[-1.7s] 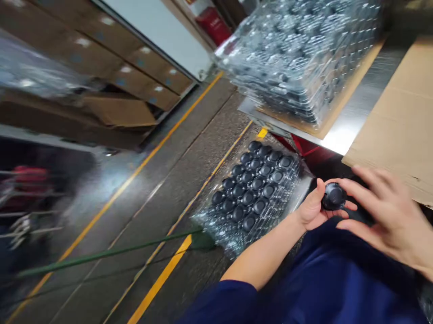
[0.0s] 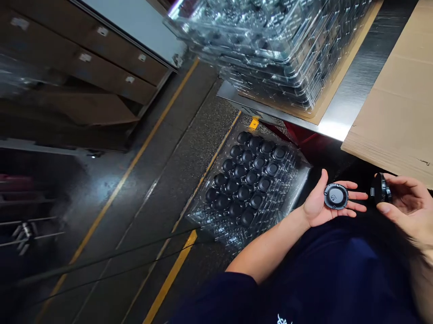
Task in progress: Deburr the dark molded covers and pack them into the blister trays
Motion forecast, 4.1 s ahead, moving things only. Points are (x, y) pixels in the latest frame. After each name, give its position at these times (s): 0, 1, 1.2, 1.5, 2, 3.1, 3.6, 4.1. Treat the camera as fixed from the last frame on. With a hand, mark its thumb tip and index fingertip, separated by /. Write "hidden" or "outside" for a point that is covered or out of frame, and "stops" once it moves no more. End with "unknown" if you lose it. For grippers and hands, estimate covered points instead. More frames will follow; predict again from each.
stack of black round covers: (380, 190) (347, 198) (337, 207) (231, 196) hidden hidden hidden hidden
black round molded cover: (336, 196) (332, 199) (328, 208) hidden hidden hidden hidden hidden
left hand: (326, 170)/(358, 187) (327, 172)/(353, 187) (335, 190)/(345, 190) (234, 189)/(236, 184) (210, 200)/(199, 199) (241, 219)/(231, 214) (249, 186)/(247, 182) (239, 185)/(245, 187)
right hand: (375, 204)/(389, 180) (349, 215)/(353, 193) (332, 221)/(331, 197) (347, 185)/(348, 178) (363, 177)/(366, 177) (364, 177)/(367, 177) (364, 179)/(365, 178) (363, 180)/(364, 179)

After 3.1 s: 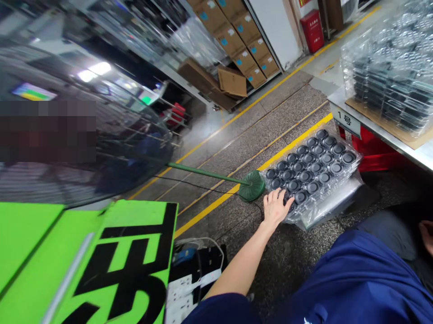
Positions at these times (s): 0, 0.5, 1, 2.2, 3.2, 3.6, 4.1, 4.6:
black round molded cover: hidden hidden hidden (377, 199) (379, 204) (380, 207) stops
black round molded cover: hidden hidden hidden (311, 191) (310, 191) (310, 190) (311, 184) (314, 183)
left hand: (293, 199)/(287, 191) (310, 176)/(308, 172) (307, 172)/(307, 175) (314, 191)/(312, 186) (310, 195)/(309, 187) (310, 197)/(312, 186) (306, 181)/(308, 185) (309, 181)/(312, 184)
right hand: (421, 224)/(422, 226) (420, 226)/(421, 227) (418, 227)/(419, 227) (395, 202)/(377, 211) (395, 210)/(380, 217) (392, 214)/(378, 218) stops

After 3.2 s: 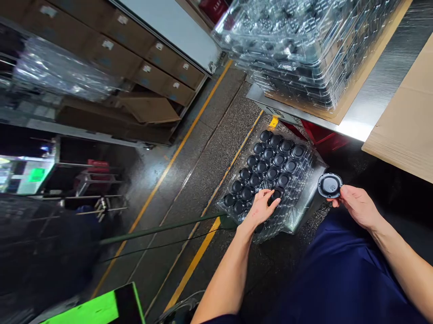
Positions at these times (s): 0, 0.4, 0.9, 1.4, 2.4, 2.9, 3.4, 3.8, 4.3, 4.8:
black round molded cover: (330, 185) (335, 186) (335, 188) (336, 187) (337, 188) (305, 201) (263, 186) (264, 184) (264, 184) hidden
black round molded cover: (275, 195) (275, 195) (268, 191) (268, 189) (271, 192) stops
left hand: (277, 199)/(274, 191) (276, 201)/(276, 189) (259, 191)/(268, 192) (260, 190)/(269, 190) (270, 194)/(274, 192) (304, 217)/(300, 192) (257, 179)/(259, 182) (259, 182)/(256, 176) (249, 178)/(248, 173) (246, 180)/(253, 174)
right hand: (340, 189)/(330, 201) (342, 191)/(333, 199) (342, 192)/(334, 198) (342, 192)/(335, 199) (343, 191)/(338, 200) (307, 198)/(310, 213) (329, 197)/(328, 204) (344, 194)/(342, 199) (346, 194)/(344, 198) (348, 194)/(346, 197)

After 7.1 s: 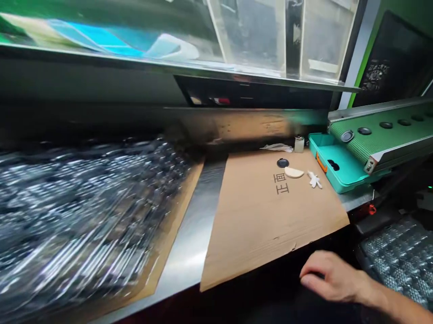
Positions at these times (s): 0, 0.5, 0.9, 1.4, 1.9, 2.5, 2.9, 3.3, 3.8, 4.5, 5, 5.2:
black round molded cover: (365, 131) (365, 131) (365, 131) (347, 121) (209, 184) (248, 179) (270, 177) (274, 169) (271, 173) (274, 171) stops
right hand: (306, 283)/(303, 286) (327, 134)/(326, 137) (331, 163)/(332, 164) (348, 131)/(349, 125) (283, 167)/(282, 168) (277, 184)/(274, 184) (272, 187)/(269, 169) (278, 173)/(278, 179) (273, 185)/(273, 172) (276, 185)/(275, 171) (284, 179)/(277, 168) (284, 179)/(277, 168)

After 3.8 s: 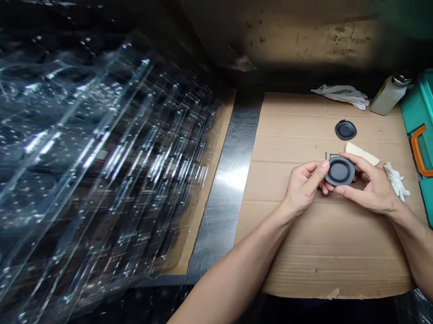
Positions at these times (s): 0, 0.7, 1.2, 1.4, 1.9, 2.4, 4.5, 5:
black round molded cover: (340, 171) (346, 169) (352, 175) (352, 175) (332, 168) (334, 167) hidden (390, 146)
black round molded cover: hidden hidden hidden hidden hidden hidden outside (329, 167)
left hand: (332, 161)/(331, 176) (344, 184)/(346, 173) (342, 195)/(357, 194) (341, 195)/(355, 193) (328, 158)/(323, 167) (329, 159)/(326, 167) outside (341, 163)/(326, 164)
right hand: (335, 188)/(338, 157) (337, 183)/(342, 158) (355, 181)/(352, 159) (355, 181)/(352, 159) (341, 173)/(340, 180) (348, 167)/(346, 183) (339, 179)/(343, 168) (341, 187)/(340, 154)

